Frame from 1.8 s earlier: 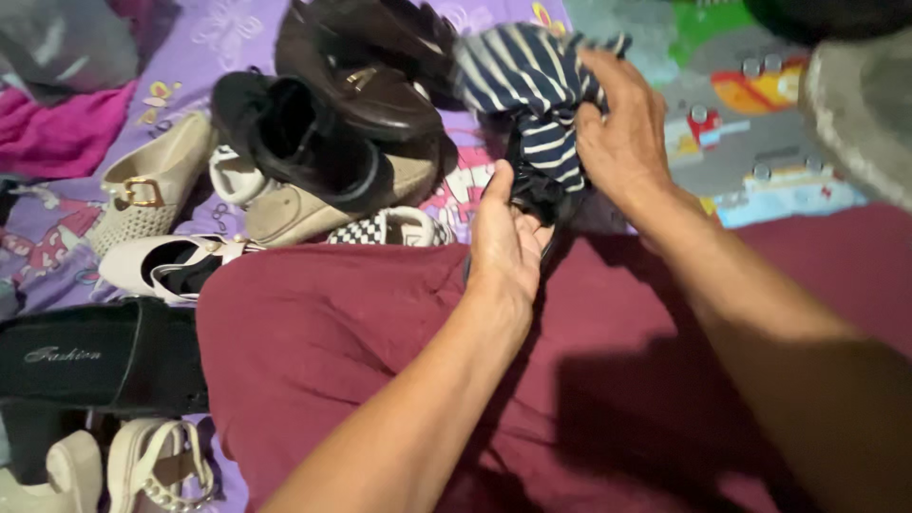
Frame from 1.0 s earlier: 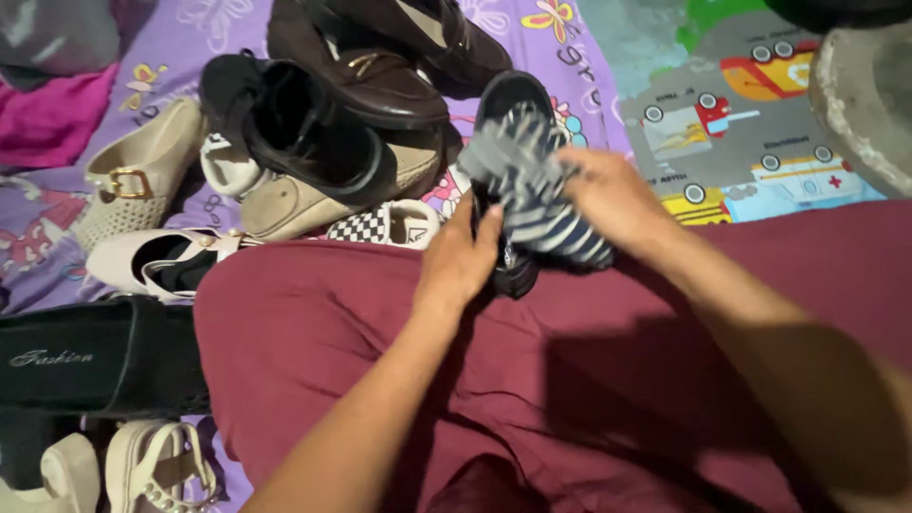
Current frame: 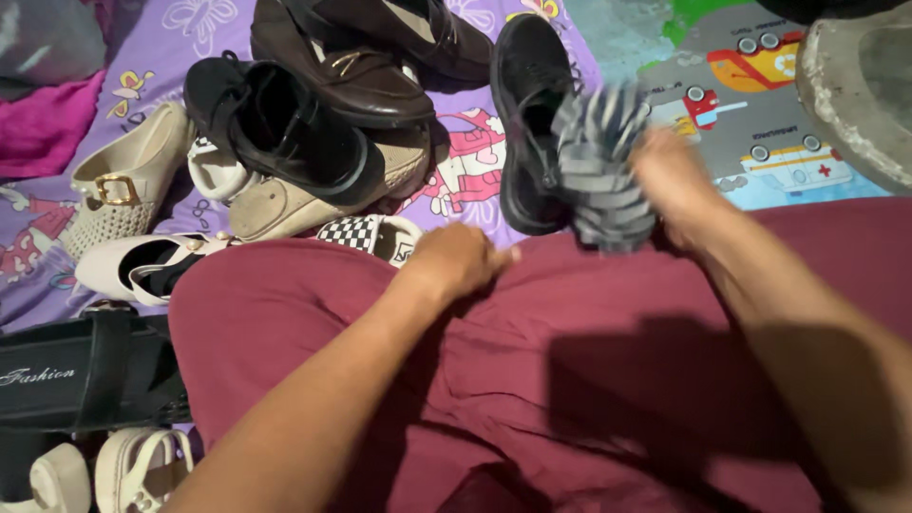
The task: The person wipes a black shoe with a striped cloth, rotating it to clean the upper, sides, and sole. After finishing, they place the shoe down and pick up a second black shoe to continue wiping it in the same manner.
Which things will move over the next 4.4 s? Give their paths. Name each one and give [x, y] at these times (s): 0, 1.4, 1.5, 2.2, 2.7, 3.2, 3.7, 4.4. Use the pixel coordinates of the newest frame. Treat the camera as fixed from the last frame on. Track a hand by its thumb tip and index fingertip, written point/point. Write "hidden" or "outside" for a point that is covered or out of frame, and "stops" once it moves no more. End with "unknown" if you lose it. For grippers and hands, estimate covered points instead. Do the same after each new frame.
black lace-up shoe: [533, 124] [552, 146] [543, 167] [549, 130] [554, 152] [551, 147] [549, 150] [525, 151]
navy and white striped cloth: [606, 164] [472, 188] [481, 109] [474, 159] [486, 168] [522, 201] [687, 170] [565, 222]
left hand: [512, 250]/[488, 260] [536, 250]/[538, 241] [538, 250]/[538, 241] [543, 250]/[540, 231] [506, 195]/[465, 165] [511, 185]/[459, 193] [611, 191]/[596, 188] [496, 149]/[545, 169]
right hand: [633, 165]/[615, 163] [518, 143]/[487, 153] [520, 83]/[488, 80] [508, 191]/[484, 197] [581, 153]/[588, 129] [603, 171]/[599, 152] [720, 168]/[760, 122] [556, 254]/[536, 236]

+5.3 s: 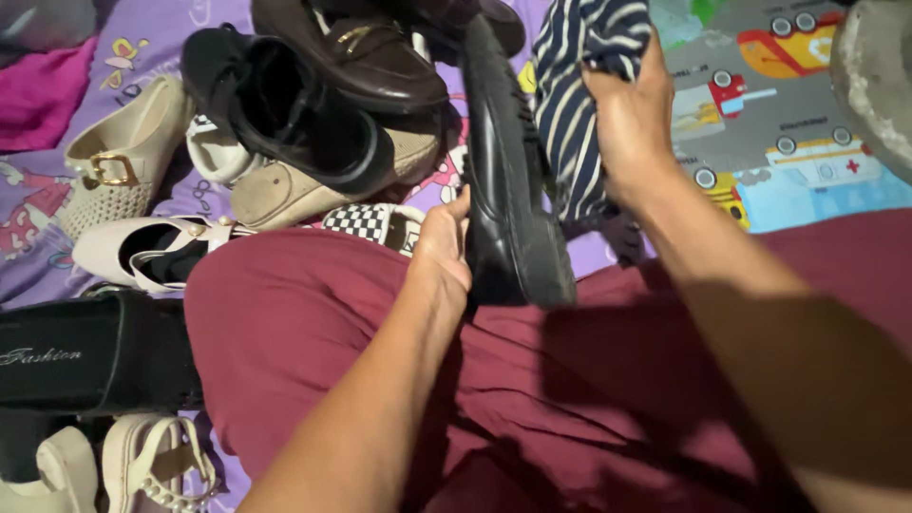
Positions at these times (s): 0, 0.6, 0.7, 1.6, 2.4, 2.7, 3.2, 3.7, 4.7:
black lace-up shoe: [510, 178] [562, 126] [568, 134] [541, 68] [559, 109] [513, 134] [530, 107] [547, 143] [540, 181]
navy and white striped cloth: [584, 100] [670, 88] [644, 94] [662, 100] [631, 67] [561, 66] [573, 56] [642, 100] [585, 136]
left hand: [474, 186]/[501, 200] [569, 168]/[536, 146] [586, 190]/[555, 175] [576, 106]/[554, 112] [580, 190]/[561, 136] [553, 161]/[524, 110] [543, 148]/[516, 97] [591, 202]/[570, 137] [594, 234]/[570, 227]
right hand: [586, 80]/[600, 31] [682, 70]/[702, 8] [666, 64]/outside [686, 84]/[688, 27] [663, 33]/outside [608, 125]/[585, 13] [801, 214]/[808, 188] [673, 10]/outside [564, 154]/[556, 113]

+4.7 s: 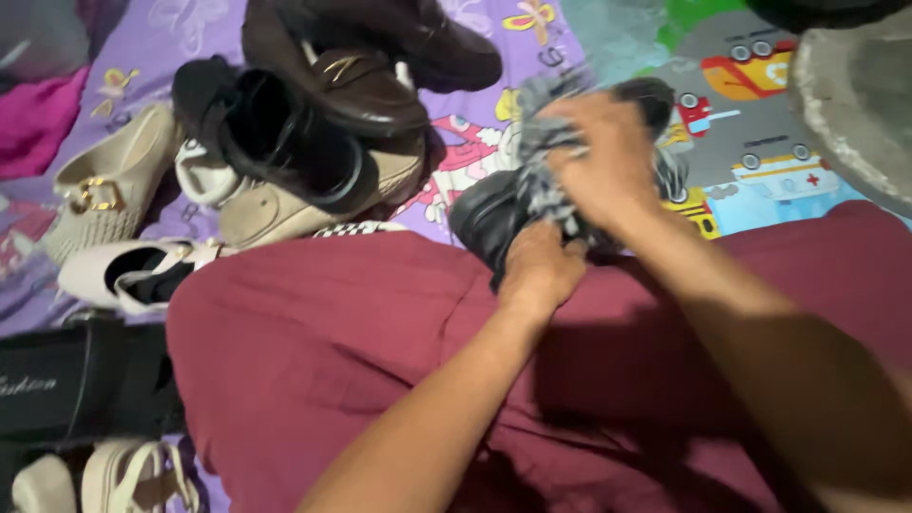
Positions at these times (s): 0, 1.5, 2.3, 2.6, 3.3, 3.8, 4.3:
black lace-up shoe: [527, 192] [517, 134] [544, 83] [600, 80] [475, 141] [474, 170] [523, 224]
navy and white striped cloth: [570, 150] [566, 128] [575, 168] [654, 141] [538, 172] [552, 170] [581, 135]
left hand: [579, 243]/[556, 237] [517, 182]/[513, 165] [522, 115]/[535, 124] [559, 87]/[567, 79] [498, 151]/[520, 157] [493, 165]/[508, 175] [546, 214]/[529, 192]
right hand: [550, 166]/[543, 127] [572, 122]/[582, 84] [592, 196]/[581, 151] [626, 177]/[654, 152] [569, 186]/[582, 139] [577, 170]/[589, 129] [598, 131]/[598, 83]

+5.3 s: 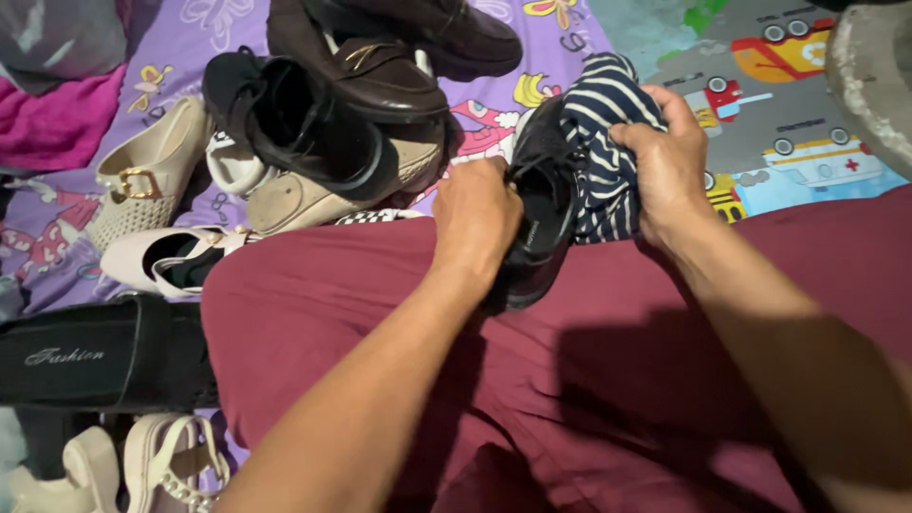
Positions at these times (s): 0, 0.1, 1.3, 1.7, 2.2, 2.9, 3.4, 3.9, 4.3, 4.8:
black lace-up shoe: [542, 200] [546, 167] [573, 180] [565, 200] [550, 189] [573, 181] [612, 181] [596, 158] [591, 167] [588, 185]
navy and white striped cloth: [606, 143] [626, 132] [647, 125] [648, 137] [602, 100] [636, 164] [689, 174] [638, 127] [629, 145] [624, 134]
left hand: [511, 178]/[503, 172] [503, 155]/[504, 149] [554, 224]/[544, 192] [513, 252]/[469, 149] [529, 229]/[497, 115] [560, 228]/[512, 142] [569, 224]/[529, 138] [611, 194]/[566, 107] [609, 214]/[549, 111] [585, 225]/[533, 136]
right hand: [618, 129]/[634, 85] [642, 110]/[665, 63] [674, 120]/[661, 87] [671, 125]/[666, 89] [623, 123]/[622, 73] [652, 145]/[648, 107] [706, 165]/[692, 128] [653, 139]/[648, 94] [633, 152]/[622, 116] [644, 156]/[633, 104]

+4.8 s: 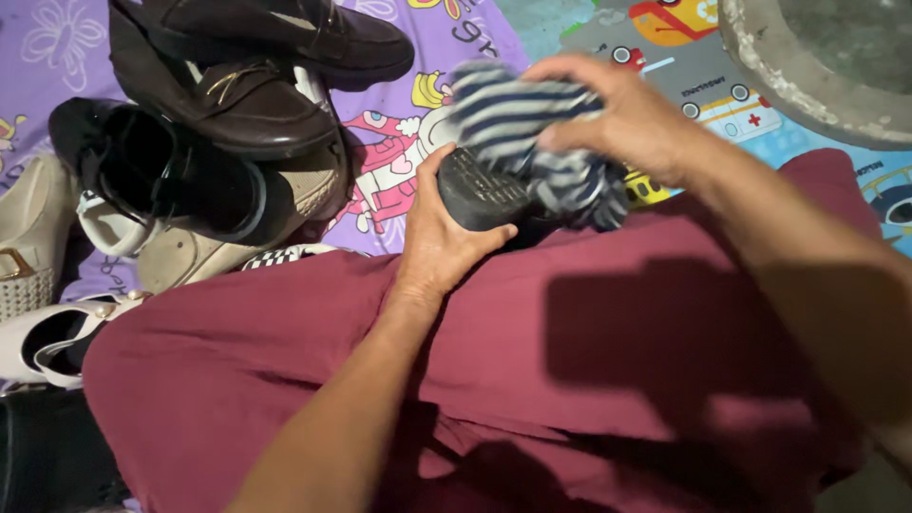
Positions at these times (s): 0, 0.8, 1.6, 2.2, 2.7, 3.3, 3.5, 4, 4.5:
black lace-up shoe: [510, 192] [535, 184] [536, 175] [499, 163] [497, 172] [497, 162] [501, 147] [479, 118] [460, 131]
navy and white striped cloth: [539, 135] [593, 159] [641, 153] [490, 116] [496, 124] [511, 96] [577, 88] [456, 141] [516, 154]
left hand: [514, 233]/[447, 149] [513, 241]/[455, 153] [509, 233]/[444, 147] [439, 158]/[468, 161] [451, 161]/[467, 174] [441, 157]/[421, 188] [438, 154]/[418, 193] [407, 156]/[447, 153] [383, 179]/[446, 199]
right hand: [561, 156]/[543, 103] [616, 149]/[592, 115] [659, 133]/[665, 100] [537, 166]/[505, 124] [532, 155]/[500, 122] [543, 114]/[516, 82] [581, 67]/[570, 20] [495, 173]/[450, 155] [559, 171]/[519, 165]

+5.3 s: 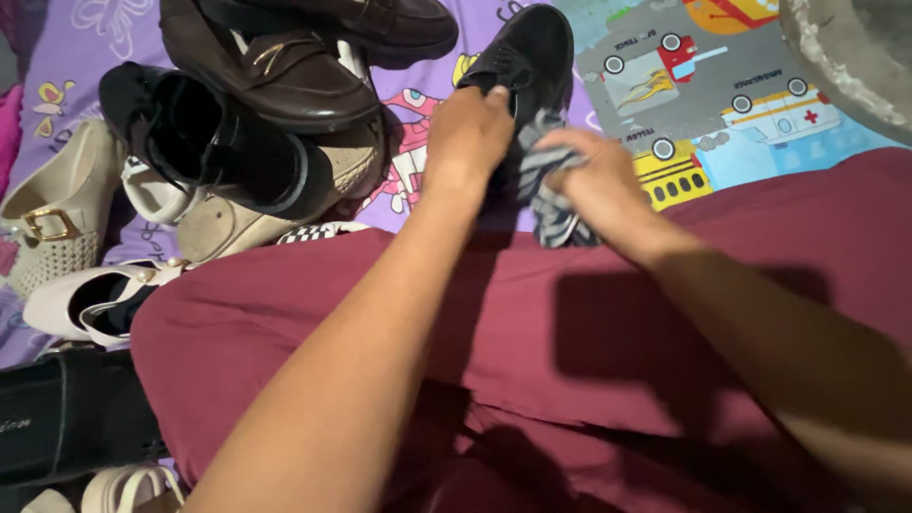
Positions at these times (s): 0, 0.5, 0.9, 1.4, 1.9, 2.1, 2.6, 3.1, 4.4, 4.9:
black lace-up shoe: [520, 93] [511, 122] [518, 125] [532, 127] [533, 129] [518, 128] [523, 118] [518, 125] [507, 161] [511, 112]
navy and white striped cloth: [556, 182] [590, 116] [577, 93] [627, 94] [637, 99] [578, 100] [605, 137] [605, 115] [516, 83] [510, 162]
left hand: [501, 89]/[487, 110] [505, 189]/[528, 156] [483, 202]/[506, 173] [486, 231]/[514, 202] [492, 229]/[517, 205] [485, 224]/[512, 190] [472, 211]/[500, 179] [479, 204]/[482, 174] [449, 225]/[448, 167] [386, 192]/[387, 159]
right hand: [557, 188]/[542, 162] [583, 108]/[598, 61] [580, 101]/[574, 58] [618, 60]/[615, 21] [621, 55]/[618, 19] [581, 105]/[573, 72] [599, 109]/[600, 73] [605, 48]/outside [498, 99]/[444, 51] [560, 215]/[520, 231]

